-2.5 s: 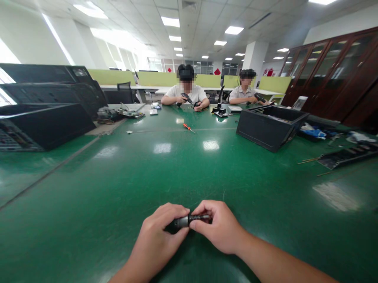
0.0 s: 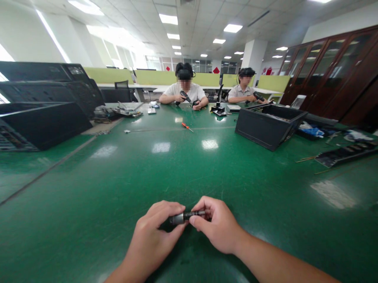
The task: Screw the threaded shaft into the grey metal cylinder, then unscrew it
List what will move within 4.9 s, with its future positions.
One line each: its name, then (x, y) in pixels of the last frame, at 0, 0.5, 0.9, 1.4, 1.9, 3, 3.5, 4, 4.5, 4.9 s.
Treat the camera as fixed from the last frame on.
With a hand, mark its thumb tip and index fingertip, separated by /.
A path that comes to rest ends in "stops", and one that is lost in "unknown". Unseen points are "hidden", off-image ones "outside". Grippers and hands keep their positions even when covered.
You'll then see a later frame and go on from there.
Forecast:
grey metal cylinder with threaded shaft: (178, 219) (177, 218) (177, 218) (177, 217) (176, 216) (174, 215) (173, 214) (171, 212) stops
left hand: (183, 219)/(184, 211) (182, 219)/(184, 211) (181, 219)/(183, 211) (181, 218)/(182, 209) (181, 218)/(182, 210) (179, 216)/(180, 207) (178, 215)/(179, 206) (178, 214)/(179, 206) stops
right hand: (191, 221)/(194, 217) (192, 220)/(194, 217) (192, 219)/(195, 216) (192, 218)/(195, 215) (192, 217)/(195, 214) (192, 215)/(196, 212) (193, 213)/(196, 211) stops

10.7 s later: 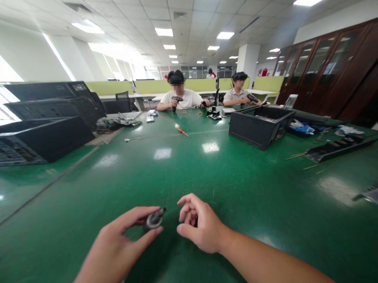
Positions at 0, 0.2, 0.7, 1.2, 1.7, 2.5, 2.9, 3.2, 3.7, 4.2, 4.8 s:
grey metal cylinder with threaded shaft: (154, 221) (175, 210) (174, 217) (175, 217) (175, 217) (174, 218) (174, 217) (173, 217) stops
left hand: (167, 225)/(166, 210) (182, 215)/(183, 203) (179, 219)/(178, 211) (178, 220)/(178, 211) (179, 219)/(180, 210) (178, 219)/(180, 211) (177, 219)/(179, 210) (177, 219)/(178, 210) stops
right hand: (178, 229)/(179, 207) (184, 223)/(183, 200) (185, 222)/(183, 209) (185, 221)/(183, 215) (183, 219)/(185, 215) (184, 219)/(187, 215) (185, 218)/(187, 215) (184, 218)/(187, 214) (185, 217)/(188, 212) (185, 215)/(188, 211) (187, 213)/(190, 210)

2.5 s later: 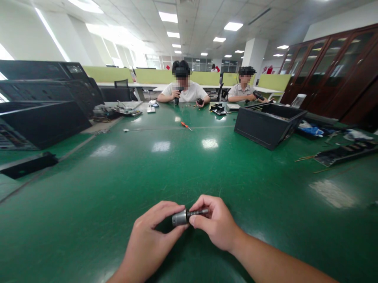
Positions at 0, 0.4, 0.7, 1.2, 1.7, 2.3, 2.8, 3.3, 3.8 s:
grey metal cylinder with threaded shaft: (180, 219) (179, 218) (178, 218) (178, 218) (177, 217) (176, 216) (175, 215) (174, 214) (172, 212)
left hand: (184, 220)/(186, 211) (183, 220)/(185, 210) (182, 220)/(184, 210) (181, 220)/(184, 209) (181, 219)/(183, 209) (180, 217)/(182, 208) (180, 218)/(181, 207) (180, 218)/(179, 207) (178, 216)/(176, 205)
right hand: (190, 220)/(193, 216) (191, 220)/(193, 215) (190, 219)/(194, 215) (191, 218)/(195, 213) (191, 217)/(195, 212) (194, 214)/(197, 211) (195, 213)/(197, 210) (196, 210)/(198, 208) (196, 209)/(199, 207)

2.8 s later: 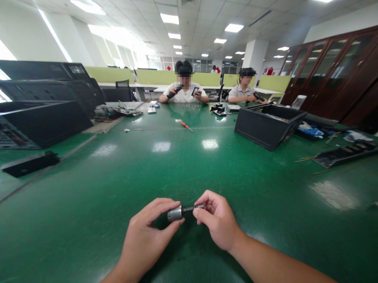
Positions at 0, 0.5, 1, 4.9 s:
right hand: (195, 212)/(197, 209) (196, 210)/(198, 208) (196, 208)/(199, 206) outside/(168, 262)

